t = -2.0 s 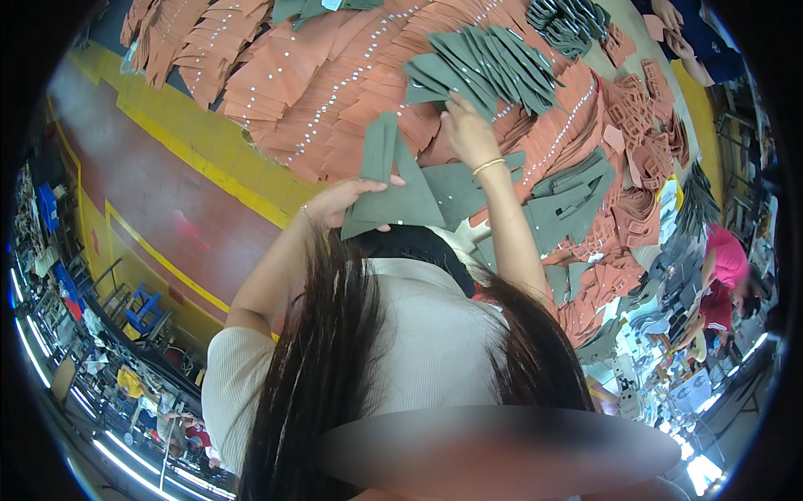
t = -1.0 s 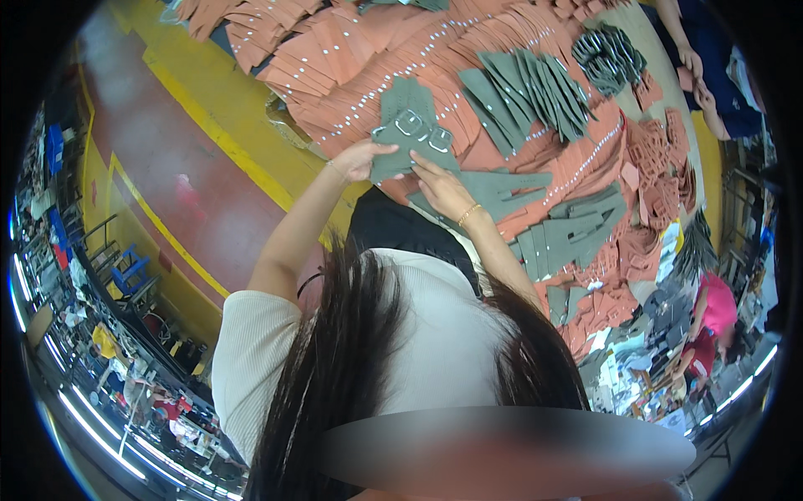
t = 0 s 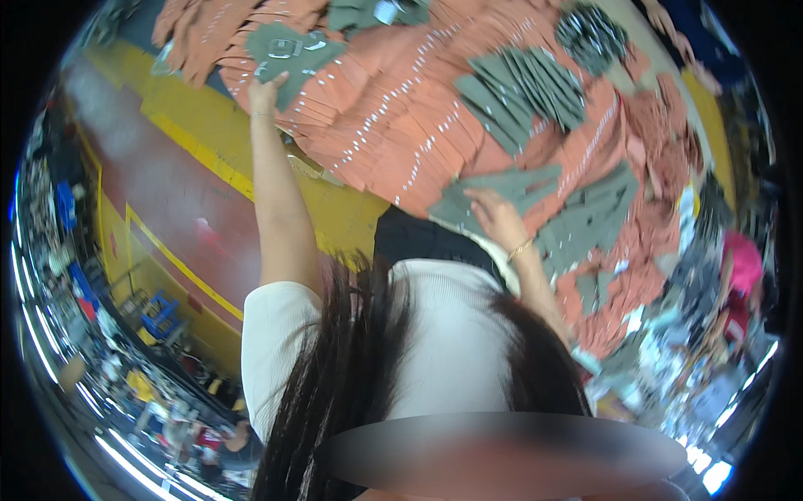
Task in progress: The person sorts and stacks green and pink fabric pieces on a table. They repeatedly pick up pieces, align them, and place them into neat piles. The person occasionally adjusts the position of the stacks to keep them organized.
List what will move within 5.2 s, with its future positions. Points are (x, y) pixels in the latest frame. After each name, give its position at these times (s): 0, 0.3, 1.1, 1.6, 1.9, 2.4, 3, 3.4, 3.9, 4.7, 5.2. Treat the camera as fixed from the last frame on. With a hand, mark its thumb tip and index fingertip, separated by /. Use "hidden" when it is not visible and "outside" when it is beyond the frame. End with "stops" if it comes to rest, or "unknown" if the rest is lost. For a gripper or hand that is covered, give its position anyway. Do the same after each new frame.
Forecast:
green fabric set with buckles: hidden hidden (529, 257) (529, 257) (529, 257) (526, 254) (524, 255) (526, 255) (530, 254) (560, 320) (562, 300)
left hand: (286, 72)/(274, 66) (277, 73)/(235, 83) (450, 178)/(456, 154) (452, 176)/(455, 162) (451, 175)/(455, 161) (430, 190)/(430, 181) (436, 185)/(438, 172) (430, 185)/(431, 173) (449, 180)/(451, 164) (444, 182)/(447, 169) (447, 186)/(451, 187)
right hand: (475, 205)/(470, 193) (536, 220)/(536, 207) (514, 290)/(529, 275) (528, 269)/(543, 272) (529, 271)/(545, 276) (535, 268)/(542, 271) (540, 271)/(541, 266) (531, 275)/(550, 274) (532, 275)/(537, 275) (566, 329)/(575, 319) (571, 312)/(578, 300)

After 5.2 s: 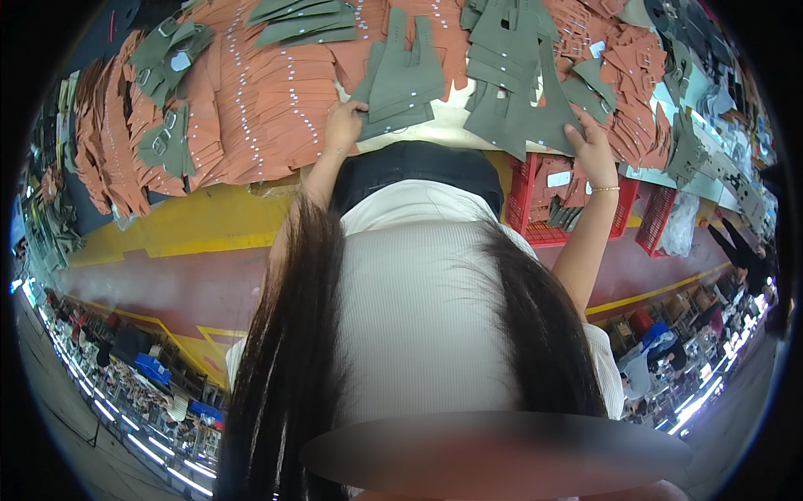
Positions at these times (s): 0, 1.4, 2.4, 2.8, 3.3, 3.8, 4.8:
green fabric set with buckles: (545, 119) (331, 103) (333, 102) (332, 100) (333, 99) (333, 98) (325, 99)
left hand: (355, 110)/(362, 108) (297, 115)/(320, 113) (317, 117)/(325, 117) (316, 116)/(324, 114) (318, 116)/(327, 114) (320, 116)/(328, 112) (313, 119)/(318, 114)
right hand: (567, 126)/(566, 108) (358, 101)/(356, 98) (363, 60)/(366, 27) (356, 25)/(372, 13) (355, 31)/(366, 33) (339, 15)/(350, 16) (334, 25)/(329, 18)

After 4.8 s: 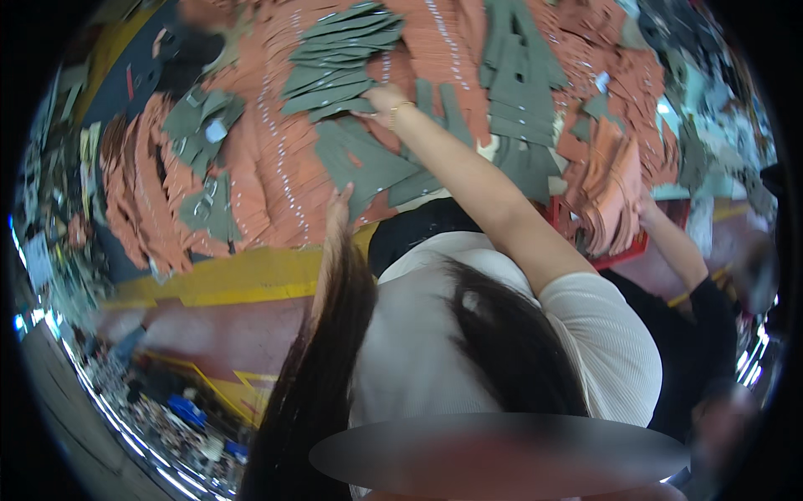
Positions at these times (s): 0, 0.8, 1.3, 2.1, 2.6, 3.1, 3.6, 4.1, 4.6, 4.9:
green fabric set with buckles: (360, 163) (357, 167) (361, 166) (363, 167) (320, 192) (221, 202) (208, 211) stops
left hand: (352, 184)/(355, 178) (339, 183)/(353, 177) (329, 178)/(355, 175) (329, 177)/(355, 170) (313, 201)/(313, 184) (226, 212)/(231, 211) (235, 179)/(223, 184) (400, 177)/(388, 170) (403, 166)/(395, 166) (403, 162)/(399, 166)
right hand: (361, 92)/(354, 84) (382, 163)/(379, 148) (397, 159)/(402, 142) (398, 164)/(396, 158) (403, 146)/(405, 136) (411, 162)/(411, 151) (440, 417)/(432, 412) (517, 444)/(524, 425) (626, 149)/(631, 136) (550, 187)/(551, 186)

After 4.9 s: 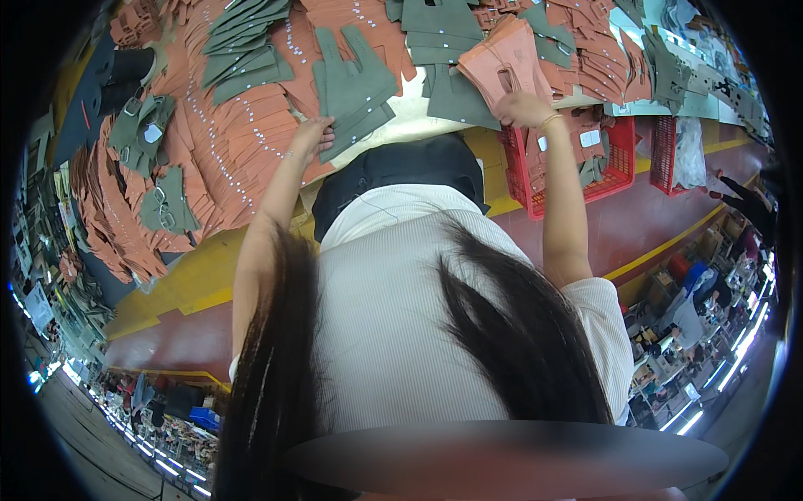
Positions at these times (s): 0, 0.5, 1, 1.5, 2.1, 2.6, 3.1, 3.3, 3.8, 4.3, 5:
green forked fabric pieces: (354, 88) (353, 83) (358, 82) (276, 107) (238, 142) stops
green fabric set with buckles: (457, 100) (457, 100) (453, 96) (452, 89) (376, 82) (347, 107) (349, 110) (350, 111) (345, 116) (331, 110) (180, 181)
left hand: (333, 117)/(332, 122) (330, 117)/(330, 121) (345, 113)/(342, 116) (259, 143)/(255, 131) (327, 147)/(312, 132) (329, 141)/(327, 135) (336, 125)/(335, 127) (345, 123)/(350, 128) (342, 124)/(347, 131) (320, 128)/(335, 126) (205, 204)/(200, 193)
right hand: (498, 111)/(502, 112) (490, 121)/(499, 127) (489, 118)/(486, 118) (492, 113)/(489, 112) (408, 89)/(399, 84) (387, 120)/(380, 117) (390, 121)/(395, 119) (371, 107)/(384, 98) (285, 68)/(297, 69) (357, 104)/(359, 103) (392, 94)/(399, 96)

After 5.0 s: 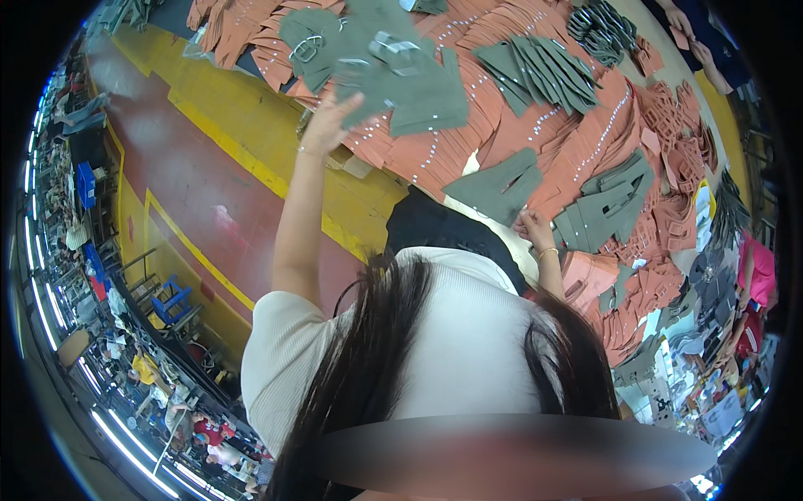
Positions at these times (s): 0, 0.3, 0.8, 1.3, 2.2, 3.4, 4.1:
green fabric set with buckles: (380, 60) (328, 47) stops
green fabric set with buckles: hidden hidden (551, 253) (551, 253) (551, 253) (553, 242) (510, 184)
left hand: (365, 99)/(366, 83) (328, 71)/(321, 70) (459, 169)/(460, 152) (464, 191)/(469, 167) (463, 187)/(462, 169) (474, 186)/(473, 178) (483, 168)/(485, 182)
right hand: (520, 210)/(518, 213) (512, 206)/(510, 208) (519, 233)/(518, 234) (518, 277)/(519, 279) (535, 259)/(533, 259) (557, 253)/(555, 244) (496, 198)/(487, 197)

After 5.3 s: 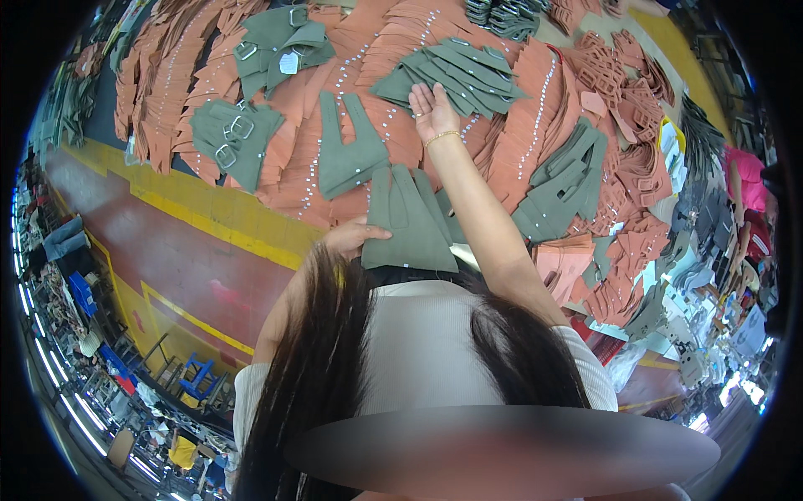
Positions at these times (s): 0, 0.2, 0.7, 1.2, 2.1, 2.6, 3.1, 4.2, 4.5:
green fabric set with buckles: (406, 228) (390, 203) (364, 175) (371, 183) (246, 143) stops
green slotted fabric pieces: hidden hidden hidden hidden (445, 11) (445, 11) (445, 11) (493, 40) (517, 107)
left hand: (389, 234)/(400, 222) (372, 228)/(388, 212) (355, 183)/(368, 176) (343, 175)/(377, 178) (253, 161)/(246, 152) (248, 166)/(227, 177) (395, 59)/(387, 46) (494, 50)/(480, 54) (486, 77)/(492, 95)
right hand: (439, 85)/(431, 84) (441, 86)/(434, 82) (439, 114)/(434, 112) (385, 193)/(382, 201) (408, 217)/(407, 226) (425, 178)/(420, 183) (432, 199)/(426, 203) (489, 79)/(503, 67) (554, 138)/(534, 122)

